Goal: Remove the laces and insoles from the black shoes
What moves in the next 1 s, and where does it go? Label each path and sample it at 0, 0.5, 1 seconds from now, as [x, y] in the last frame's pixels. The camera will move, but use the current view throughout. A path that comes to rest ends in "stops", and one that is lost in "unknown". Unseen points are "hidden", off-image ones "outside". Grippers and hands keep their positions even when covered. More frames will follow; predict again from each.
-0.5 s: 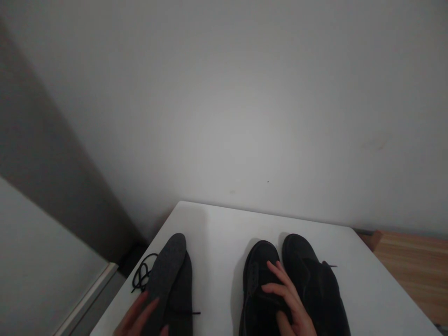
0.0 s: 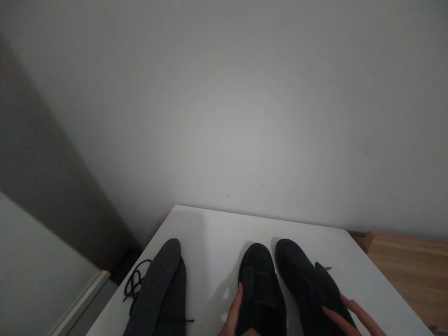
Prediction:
black shoe: [238, 286] [215, 272] [171, 223]
black shoe: [290, 282] [273, 274] [203, 228]

